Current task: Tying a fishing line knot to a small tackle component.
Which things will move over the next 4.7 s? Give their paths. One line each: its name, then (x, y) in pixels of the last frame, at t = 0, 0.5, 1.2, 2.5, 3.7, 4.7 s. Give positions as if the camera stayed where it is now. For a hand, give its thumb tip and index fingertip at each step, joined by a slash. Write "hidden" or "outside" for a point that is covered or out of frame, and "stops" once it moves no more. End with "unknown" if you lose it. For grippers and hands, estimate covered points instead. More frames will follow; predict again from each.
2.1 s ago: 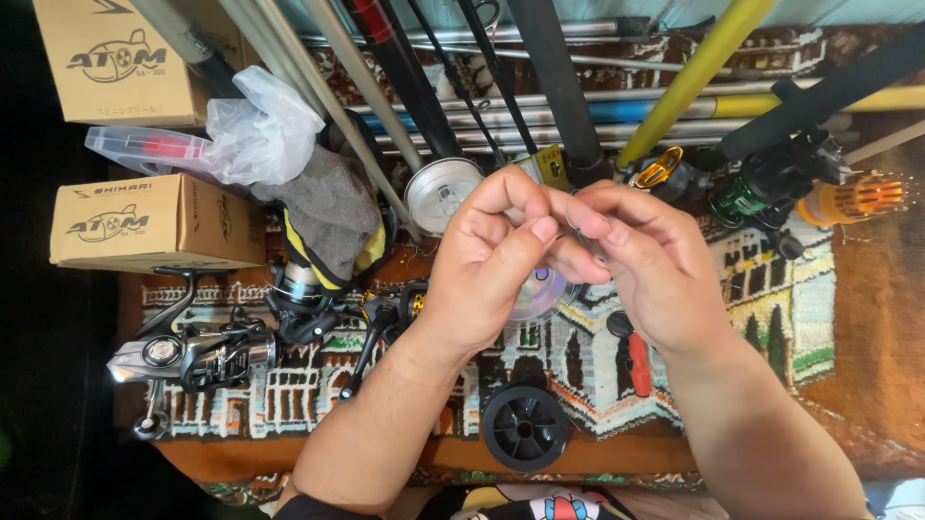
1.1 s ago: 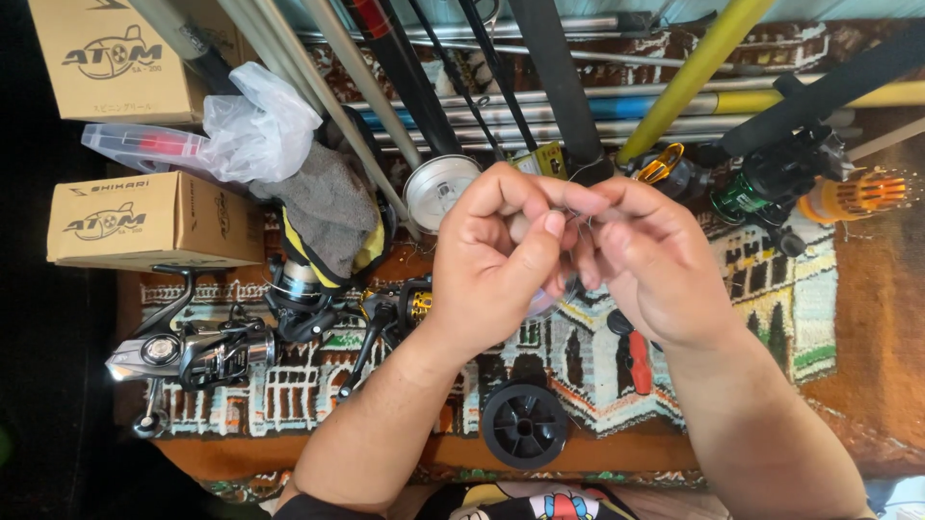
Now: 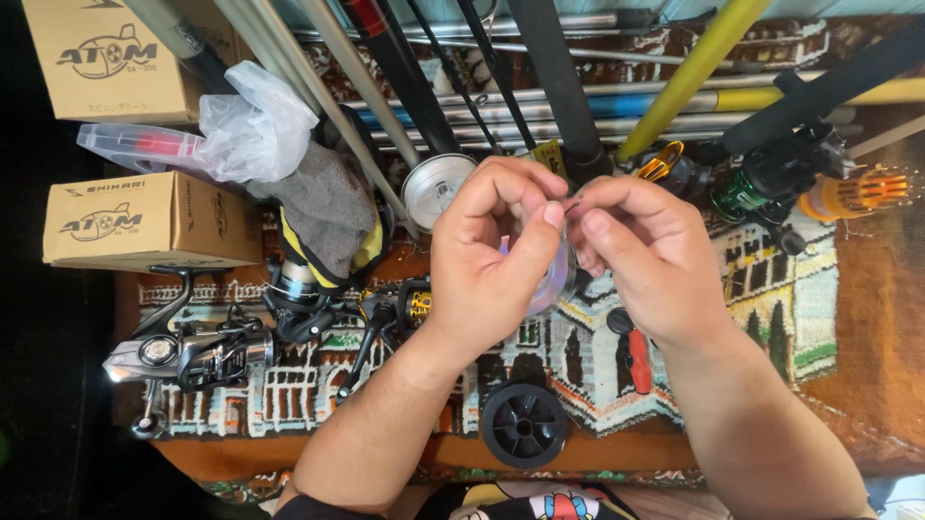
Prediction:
small black fishing hook: (567, 207) (566, 206) (566, 206) (562, 200) (567, 195) (546, 182)
thin fishing line: (577, 205) (575, 206) (572, 211) (565, 212) (580, 198) (588, 178)
left hand: (553, 220)/(541, 219) (552, 216)/(539, 212) (550, 213)/(541, 212) (543, 200)/(542, 185) (563, 214)/(547, 198) (563, 214)/(545, 180)
right hand: (593, 222)/(582, 211) (595, 221)/(582, 215) (572, 239)/(570, 233) (569, 234)/(561, 240) (577, 225)/(568, 228) (571, 233)/(565, 238)

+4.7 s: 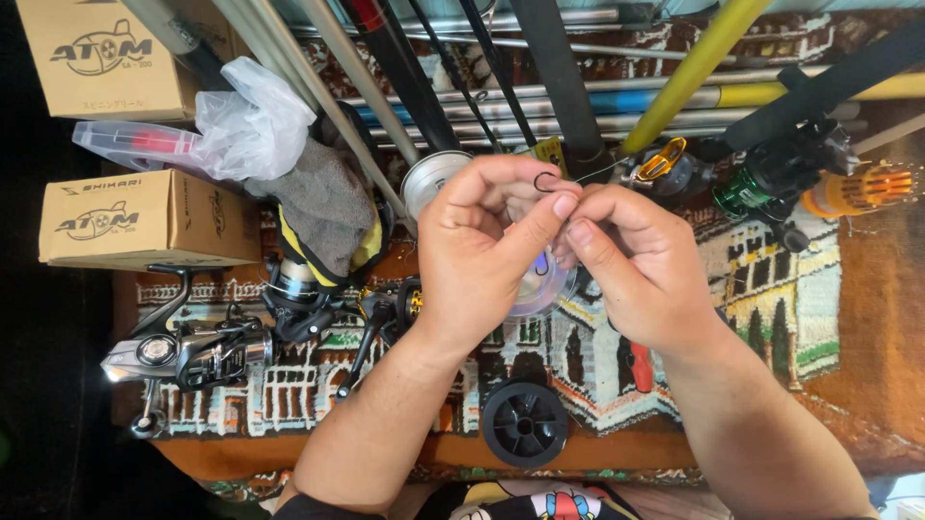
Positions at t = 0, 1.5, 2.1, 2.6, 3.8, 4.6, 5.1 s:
small black fishing hook: (548, 181) (572, 204) (530, 170) (548, 181) (533, 174) stops
thin fishing line: (590, 176) (601, 212) (573, 175) (586, 185) (573, 183) (582, 182) (578, 176)
left hand: (565, 212)/(546, 178) (585, 227)/(547, 114) (544, 197)/(506, 107) (568, 209)/(507, 108) (551, 201)/(502, 107) stops
right hand: (573, 231)/(567, 237) (699, 189)/(659, 120) (552, 246)/(548, 238) (582, 220)/(588, 212) (571, 237)/(575, 233) (582, 219)/(544, 197) (577, 223)/(565, 223)

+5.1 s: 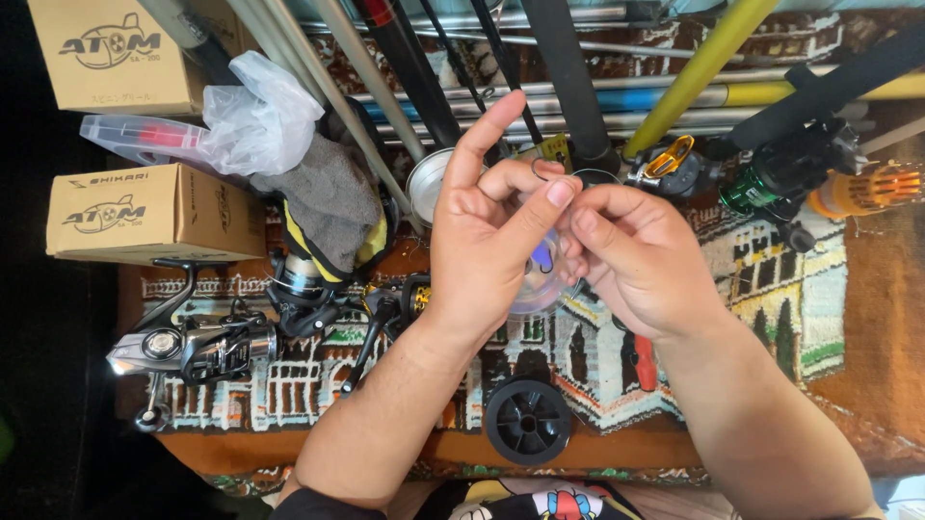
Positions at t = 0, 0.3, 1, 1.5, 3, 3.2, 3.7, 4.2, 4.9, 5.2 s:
small black fishing hook: (543, 169) (544, 170) (534, 167) (552, 179) (555, 180) (560, 186) (544, 167) stops
thin fishing line: (590, 173) (588, 175) (576, 178) (572, 198) (581, 200) (588, 206) (579, 191) stops
left hand: (559, 197)/(514, 101) (564, 198)/(516, 105) (550, 193)/(497, 105) (554, 199)/(525, 126) (567, 198)/(502, 109) (571, 203)/(508, 111) (559, 189)/(533, 119) (548, 184)/(532, 126) (556, 189)/(539, 140) (546, 185)/(533, 142)
right hand: (587, 221)/(574, 221) (569, 231)/(568, 222) (562, 223)/(573, 216) (557, 219)/(571, 218) (583, 212)/(596, 211) (594, 204)/(610, 206) (587, 198)/(592, 197) (581, 195)/(588, 192) (589, 200)/(593, 197) (582, 200)/(588, 195)

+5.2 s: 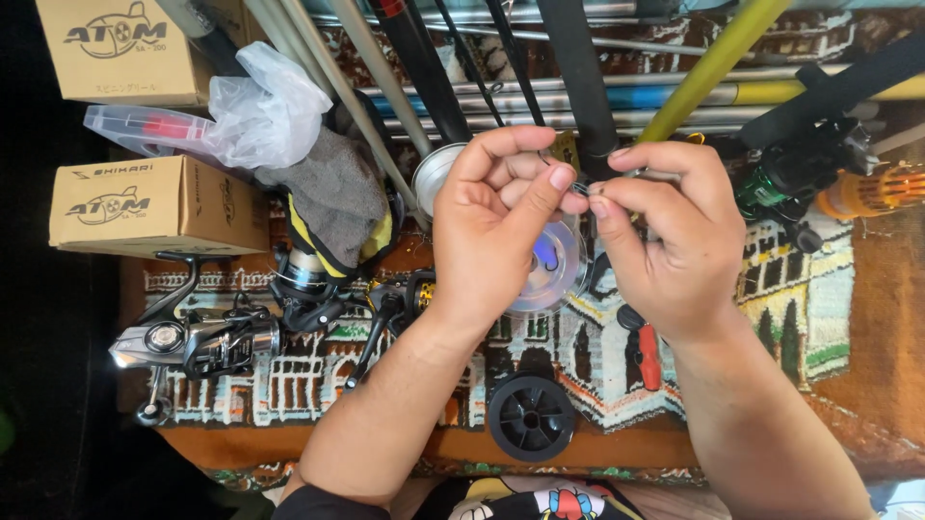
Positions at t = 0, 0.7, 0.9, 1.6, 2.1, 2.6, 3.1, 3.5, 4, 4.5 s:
small black fishing hook: (551, 162) (554, 172) (560, 176) hidden hidden hidden hidden hidden (581, 201) (572, 192)
thin fishing line: (584, 189) (576, 205) (580, 211) (584, 232) (585, 242) (594, 222) (588, 223) (585, 229) (599, 215) (611, 210)
left hand: (559, 182)/(546, 138) (543, 178)/(526, 136) (549, 182)/(533, 139) (555, 193)/(558, 156) (561, 203)/(569, 160) (550, 192)/(552, 151) (555, 196)/(560, 167) (556, 201)/(565, 170) (564, 195)/(546, 144) (586, 221)/(525, 136)
right hand: (594, 197)/(601, 192) (572, 211)/(583, 210) (574, 211)/(588, 217) (571, 240)/(588, 240) (569, 263)/(589, 254) (586, 226)/(604, 235) (573, 237)/(585, 237) (568, 244)/(576, 246) (601, 231)/(622, 235) (617, 224)/(638, 225)

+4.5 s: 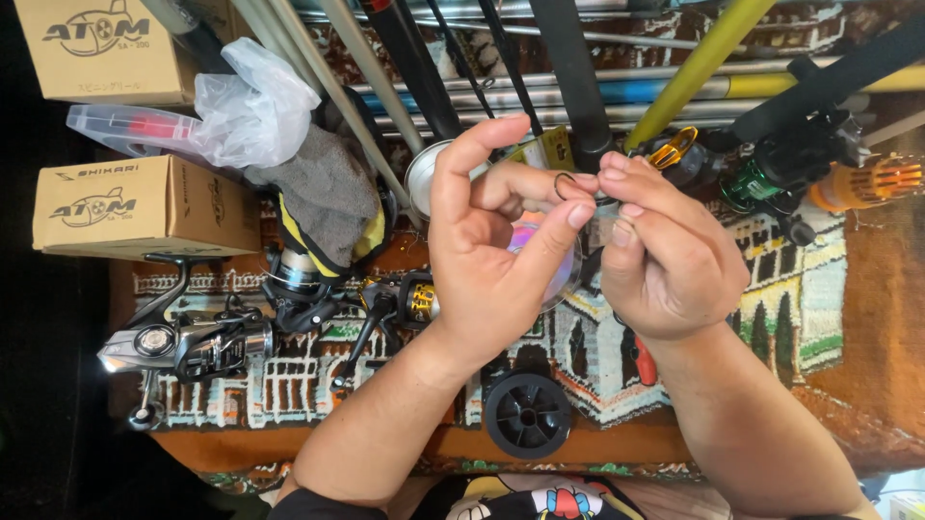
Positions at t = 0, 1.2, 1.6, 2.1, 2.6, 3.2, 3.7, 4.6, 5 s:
small black fishing hook: (567, 185) (549, 167) hidden hidden hidden hidden hidden (546, 161) (543, 157)
thin fishing line: (607, 204) (582, 191) (574, 217) (559, 240) (549, 247) (553, 242) (563, 223) (568, 201) (577, 173)
left hand: (582, 215)/(517, 128) (556, 182)/(522, 117) (547, 178)/(530, 130) (550, 190)/(539, 149) (547, 195)/(533, 142) (544, 192)/(527, 140) (541, 179)/(524, 138) (544, 179)/(506, 121) (544, 177)/(497, 121)
right hand: (614, 218)/(635, 218) (586, 198)/(595, 194) (566, 213)/(576, 211) (555, 240)/(554, 252) (546, 249)/(553, 261) (550, 245)/(561, 254) (554, 226)/(568, 232) (557, 215)/(570, 222) (578, 207)/(589, 210)

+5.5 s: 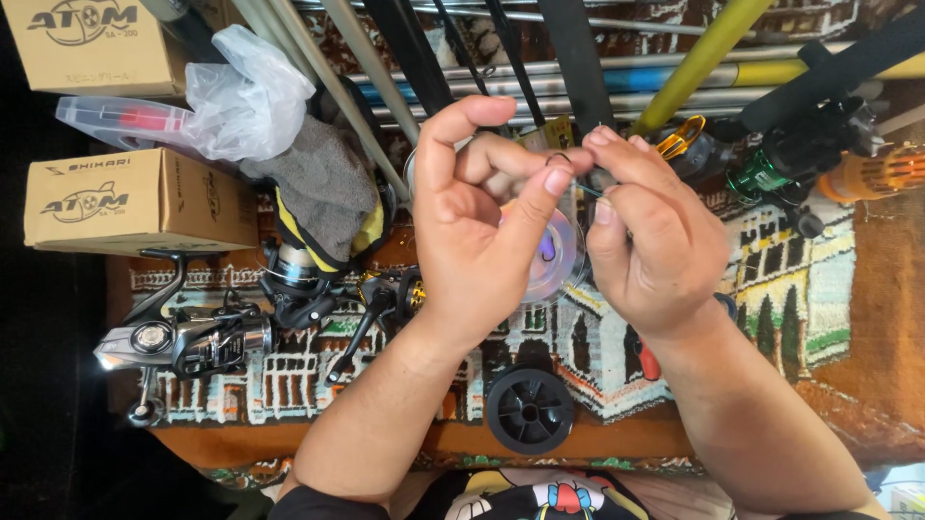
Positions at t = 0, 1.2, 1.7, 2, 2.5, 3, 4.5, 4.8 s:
thin fishing line: (590, 188) (573, 187) (573, 201) (577, 207) (583, 208) (589, 209) (583, 177) (576, 194)
left hand: (560, 184)/(502, 107) (535, 162)/(482, 98) (535, 160)/(504, 112) (538, 164)/(512, 122) (536, 167)/(510, 120) (541, 169)/(518, 122) (536, 160)/(473, 89) (536, 163)/(479, 92)
right hand: (593, 192)/(608, 195) (568, 200)/(584, 195) (560, 210)/(575, 210) (571, 213)/(590, 223) (582, 219)/(598, 225) (592, 222)/(610, 219) (584, 188)/(598, 190) (570, 201)/(584, 200)

